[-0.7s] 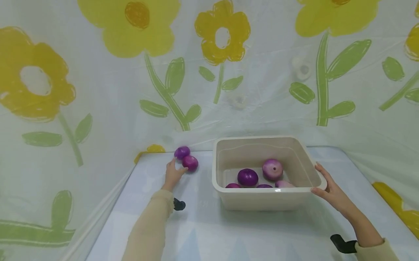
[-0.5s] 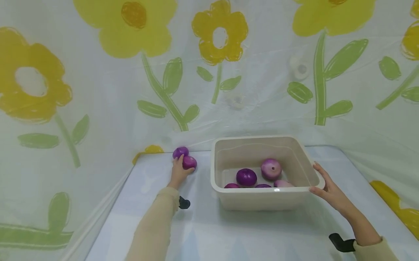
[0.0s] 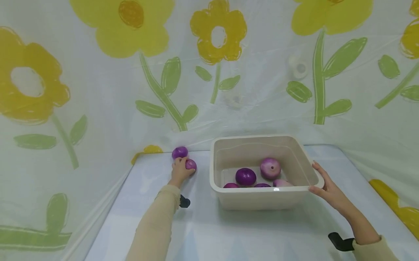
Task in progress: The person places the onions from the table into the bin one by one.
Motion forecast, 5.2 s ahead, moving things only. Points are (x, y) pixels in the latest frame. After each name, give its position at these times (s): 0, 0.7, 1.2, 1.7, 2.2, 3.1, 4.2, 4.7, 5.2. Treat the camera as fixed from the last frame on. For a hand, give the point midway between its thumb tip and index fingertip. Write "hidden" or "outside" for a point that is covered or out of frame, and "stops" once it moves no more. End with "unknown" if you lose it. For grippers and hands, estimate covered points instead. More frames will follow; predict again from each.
magenta-purple onion: (189, 166) (189, 166) (190, 149) (200, 136) (224, 133) (271, 185) stops
left hand: (190, 165) (190, 166) (191, 148) (202, 135) (226, 132) (218, 129) (177, 154) (181, 156) (184, 157)

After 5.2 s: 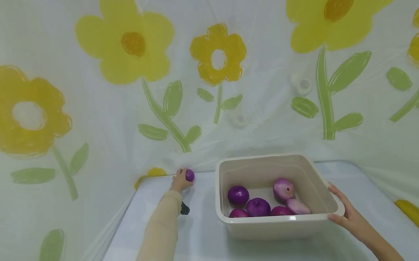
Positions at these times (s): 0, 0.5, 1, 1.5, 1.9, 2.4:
violet-purple onion: (188, 175) (191, 185) (180, 180) (181, 173) (197, 160) (231, 153)
left hand: (189, 178) (191, 187) (179, 178) (181, 170) (198, 156) (232, 151)

